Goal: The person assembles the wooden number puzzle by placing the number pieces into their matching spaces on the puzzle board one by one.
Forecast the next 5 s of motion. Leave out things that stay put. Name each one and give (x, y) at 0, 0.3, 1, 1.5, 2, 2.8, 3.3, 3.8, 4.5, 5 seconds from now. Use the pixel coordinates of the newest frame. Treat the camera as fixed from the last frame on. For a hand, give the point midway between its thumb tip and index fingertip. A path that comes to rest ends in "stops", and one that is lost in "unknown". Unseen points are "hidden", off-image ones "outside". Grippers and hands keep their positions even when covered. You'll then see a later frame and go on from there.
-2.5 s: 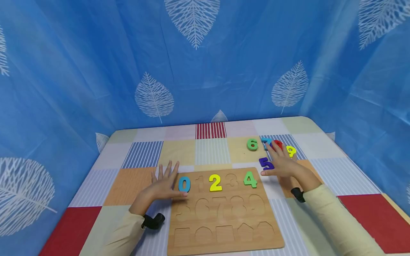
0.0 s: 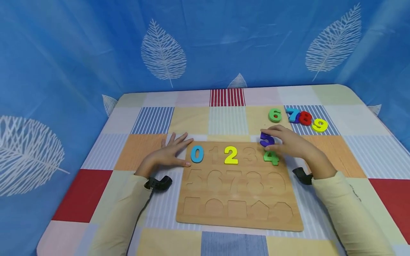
purple number 5 piece: (267, 139) (246, 147) (200, 171) (193, 178) stops
right hand: (265, 140) (244, 147) (197, 171) (188, 177) (190, 178) (190, 179) (190, 180) (192, 180) (204, 183) (217, 186)

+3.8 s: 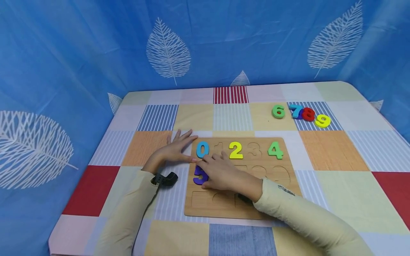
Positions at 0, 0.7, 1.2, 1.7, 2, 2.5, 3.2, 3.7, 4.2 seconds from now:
right hand: (198, 174) (210, 177) (223, 180) (235, 179) (245, 157) (284, 101) (297, 105) (296, 111) (291, 111)

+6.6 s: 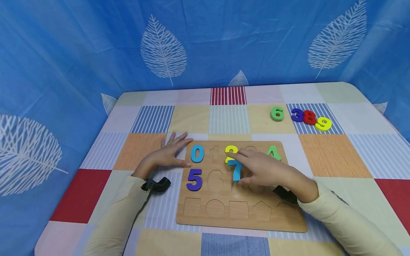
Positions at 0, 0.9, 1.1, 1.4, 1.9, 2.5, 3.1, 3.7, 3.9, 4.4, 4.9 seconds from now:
light blue number 7 piece: (236, 169) (235, 179) stops
purple number 3 piece: (297, 114) (297, 114) (297, 114) (297, 114) (297, 114) (297, 114) (297, 114) (296, 115) (296, 115) (298, 116) (296, 123)
right hand: (234, 168) (233, 179) (232, 180) (232, 180) (232, 181) (232, 181) (249, 155) (280, 118) (291, 115) (296, 120) (295, 121)

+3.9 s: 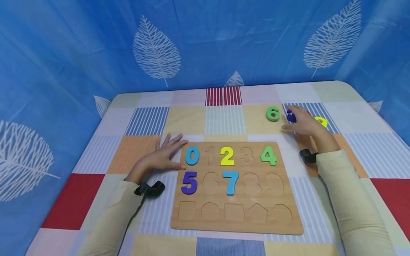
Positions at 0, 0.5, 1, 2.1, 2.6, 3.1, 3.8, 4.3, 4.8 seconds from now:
purple number 3 piece: (291, 116) (293, 117) (290, 124) (275, 134) (261, 142) (253, 148) (247, 152) (247, 154) (247, 155)
right hand: (286, 116) (291, 120) (291, 121) (273, 132) (260, 140) (251, 148) (246, 152) stops

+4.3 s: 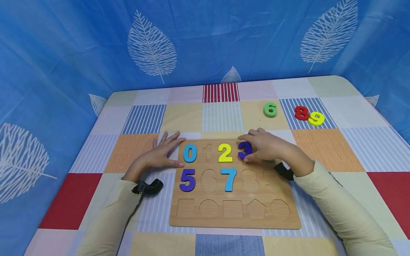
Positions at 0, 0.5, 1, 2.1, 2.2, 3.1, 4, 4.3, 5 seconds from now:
green number 6 piece: (270, 110) (270, 110) (270, 110) (270, 110) (270, 110) (270, 110) (250, 129) (233, 144) (208, 176)
right hand: (243, 150) (242, 151) (241, 151) (264, 125) (269, 118) (270, 110) (250, 129) (233, 144) (205, 176)

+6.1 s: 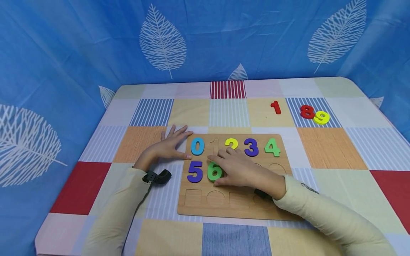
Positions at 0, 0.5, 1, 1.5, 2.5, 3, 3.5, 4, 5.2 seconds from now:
red number 1 piece: (276, 107) (276, 107) (276, 107) (276, 107) (276, 107) (276, 107) (276, 108) (263, 113) (218, 148)
right hand: (211, 173) (212, 173) (213, 175) (213, 174) (251, 129) (278, 105) (278, 108) (264, 114) (217, 148)

